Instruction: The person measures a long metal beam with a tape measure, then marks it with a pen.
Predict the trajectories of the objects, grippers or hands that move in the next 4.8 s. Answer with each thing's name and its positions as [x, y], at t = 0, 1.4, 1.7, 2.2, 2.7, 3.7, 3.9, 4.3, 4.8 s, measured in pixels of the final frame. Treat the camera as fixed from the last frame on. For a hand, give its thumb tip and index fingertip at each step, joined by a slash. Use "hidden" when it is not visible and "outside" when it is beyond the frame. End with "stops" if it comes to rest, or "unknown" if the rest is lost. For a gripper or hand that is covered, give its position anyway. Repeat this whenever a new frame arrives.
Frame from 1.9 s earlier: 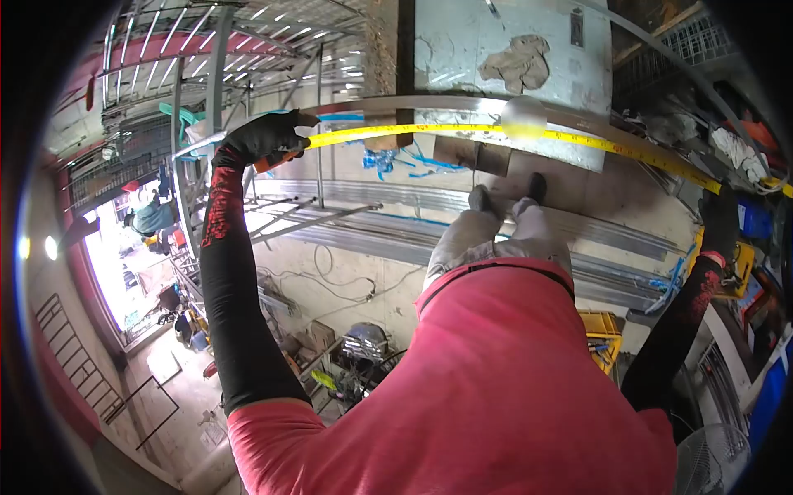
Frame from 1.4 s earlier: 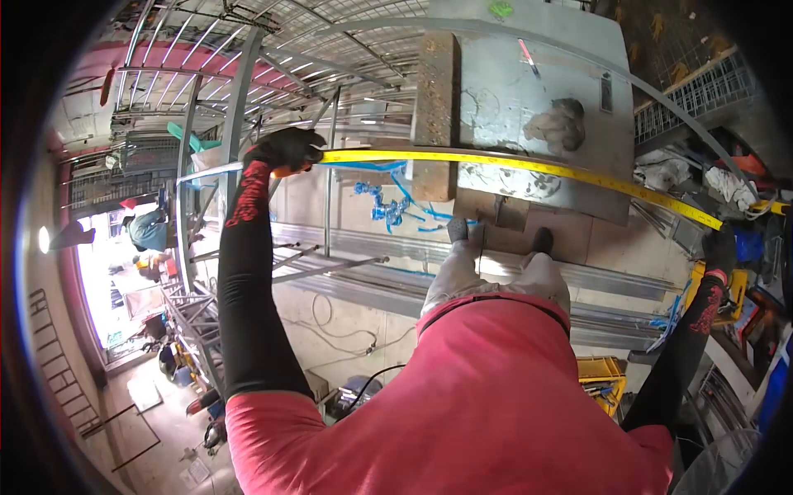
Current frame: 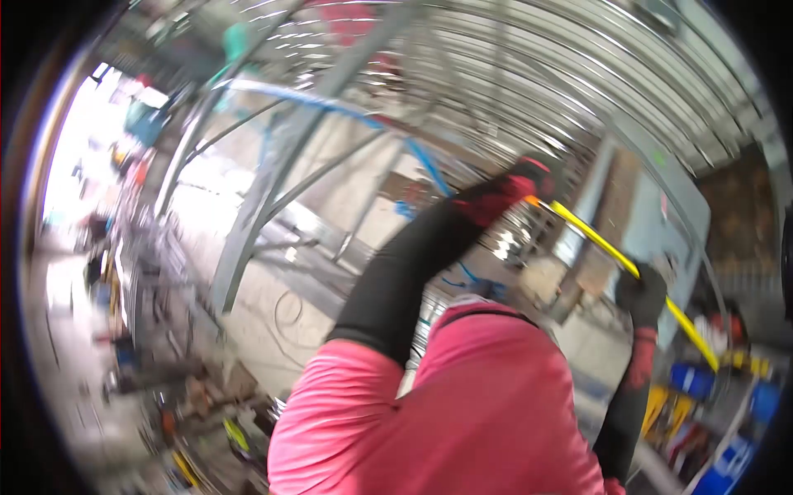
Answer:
yellow and orange tape measure: [538, 200] [513, 177] [506, 174] [515, 177] [510, 174] [512, 175] [508, 175] [490, 168] [520, 188]
left hand: [484, 197]/[475, 194] [508, 173]/[490, 159] [504, 171]/[482, 156] [492, 166]/[475, 154] [484, 162]/[469, 151] [508, 171]/[488, 157] [507, 172]/[485, 159] [516, 174]/[503, 172] [545, 198]/[539, 190]
right hand: [632, 276]/[634, 261] [632, 280]/[641, 261] [624, 274]/[631, 255] [627, 270]/[626, 272] [626, 274]/[626, 271] [594, 246]/[601, 231] [567, 224]/[569, 210] [554, 213]/[556, 213] [560, 218]/[559, 215]

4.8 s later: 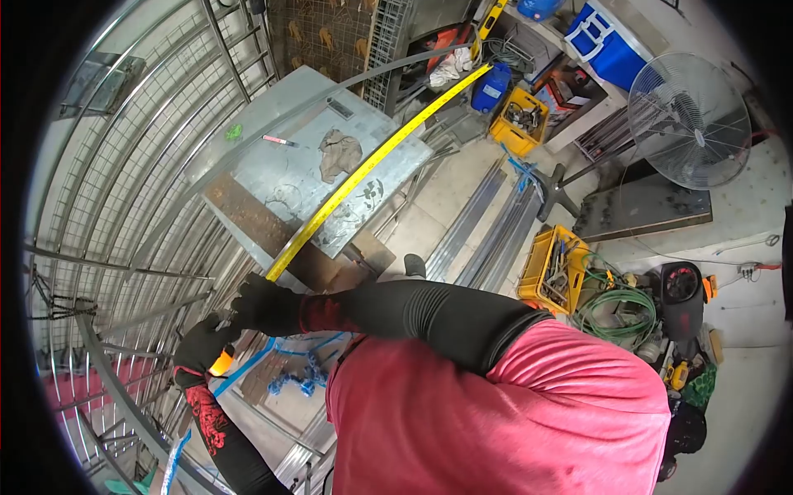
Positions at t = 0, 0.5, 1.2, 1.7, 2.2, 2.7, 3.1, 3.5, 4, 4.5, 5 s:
yellow and orange tape measure: [222, 361] [243, 330] [247, 324] [227, 384] [201, 382] [197, 369] [204, 358] [200, 374] [208, 372] stops
left hand: [231, 333]/[228, 329] [221, 334]/[213, 338] [280, 304]/[266, 302] [212, 387]/[214, 374] [184, 390]/[201, 374] [173, 369]/[177, 374] [207, 362]/[189, 356] [203, 385]/[192, 375] [214, 383]/[189, 376] stops

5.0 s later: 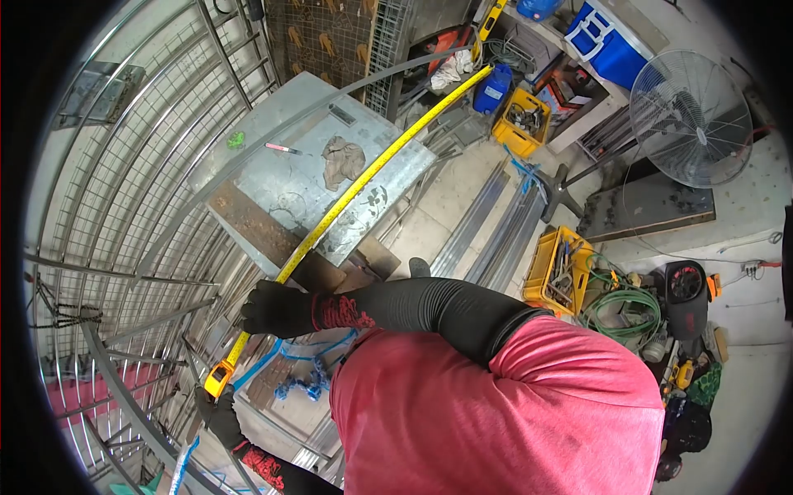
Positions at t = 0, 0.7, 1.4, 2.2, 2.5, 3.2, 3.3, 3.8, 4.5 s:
yellow and orange tape measure: [218, 379] [217, 381] [216, 380] [214, 375] [208, 379] [204, 354] [201, 353] [207, 358] [208, 357]
left hand: [225, 389]/[200, 384] [224, 391]/[202, 385] [228, 387]/[207, 381] [208, 381]/[181, 365] [208, 253]/[194, 229] [294, 158]/[297, 153] [294, 160]/[298, 155] [299, 187]/[298, 185] [305, 180]/[297, 190]
right hand: [262, 329]/[256, 326] [260, 332]/[256, 330] [251, 341]/[234, 343] [248, 348]/[242, 343] [239, 345]/[242, 341] [240, 342]/[230, 330] [238, 339]/[226, 326] [238, 342]/[226, 330] [247, 314]/[226, 325]

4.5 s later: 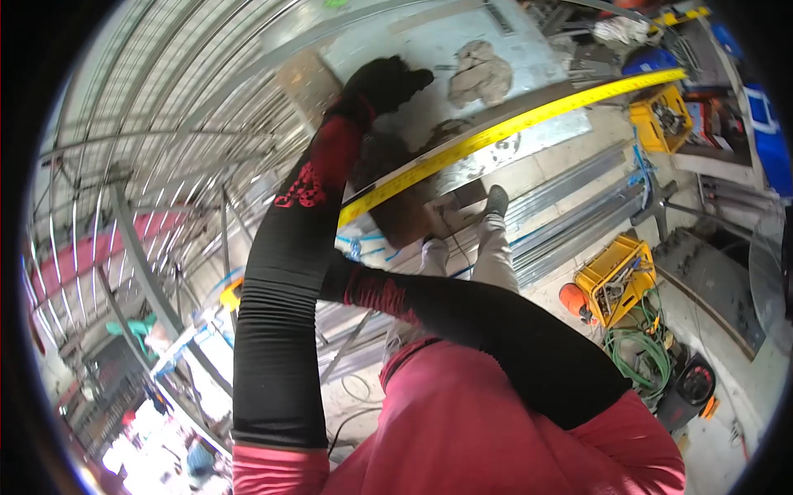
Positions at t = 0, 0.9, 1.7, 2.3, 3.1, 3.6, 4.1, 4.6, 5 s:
yellow and orange tape measure: [233, 295] [236, 298] [235, 295] [235, 289] [224, 303] stops
red and white marker pen: hidden [222, 334] [212, 294] [207, 297] [198, 315] [185, 348] [263, 226] [273, 216] [274, 218]
left hand: [426, 82]/[408, 88] [228, 344]/[214, 318] [213, 303]/[204, 289] [203, 298]/[211, 282] [196, 312]/[200, 297] [186, 330]/[183, 311] [284, 248]/[285, 228] [291, 244]/[289, 223] [290, 240]/[287, 223]
right hand: [293, 247]/[263, 253] [285, 274]/[280, 271] [284, 272]/[267, 272] [285, 272]/[268, 269] [273, 287]/[259, 280] [266, 287]/[258, 283] [265, 288]/[253, 273] [271, 282]/[261, 261] unknown

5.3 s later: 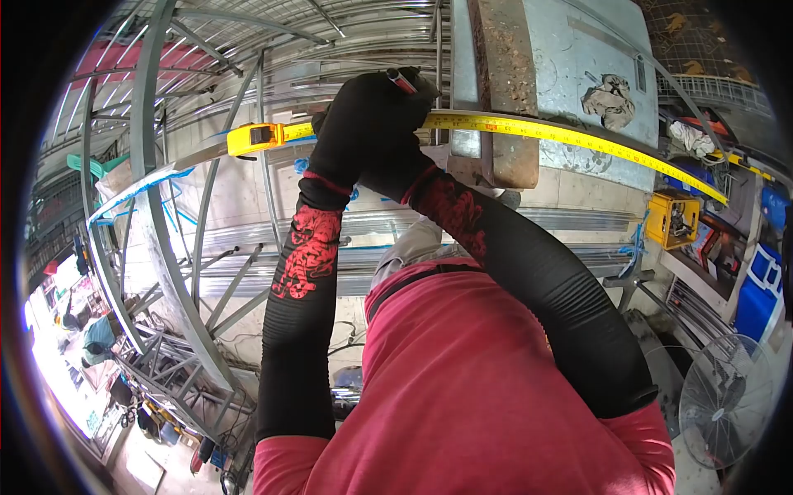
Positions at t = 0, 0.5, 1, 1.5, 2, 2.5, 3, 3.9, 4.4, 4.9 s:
red and white marker pen: [401, 82] [404, 84] [403, 84] [404, 84] [397, 80] [404, 84] [406, 85] [194, 158] hidden hidden
left hand: [418, 107]/[425, 92] [432, 109]/[421, 98] [432, 105]/[423, 97] [422, 105]/[422, 106] [435, 98]/[416, 95] [429, 104]/[418, 98] [430, 109]/[419, 100] [199, 134]/[209, 117] [238, 133]/[245, 126] [212, 108]/[231, 109]
right hand: [324, 141]/[313, 126] [331, 128]/[316, 117] [327, 151]/[328, 124] [329, 152]/[326, 129] [325, 152]/[320, 129] [329, 154]/[327, 128] [327, 156]/[330, 125] [332, 136]/[330, 123] [327, 129]/[335, 127] [332, 137]/[339, 134]

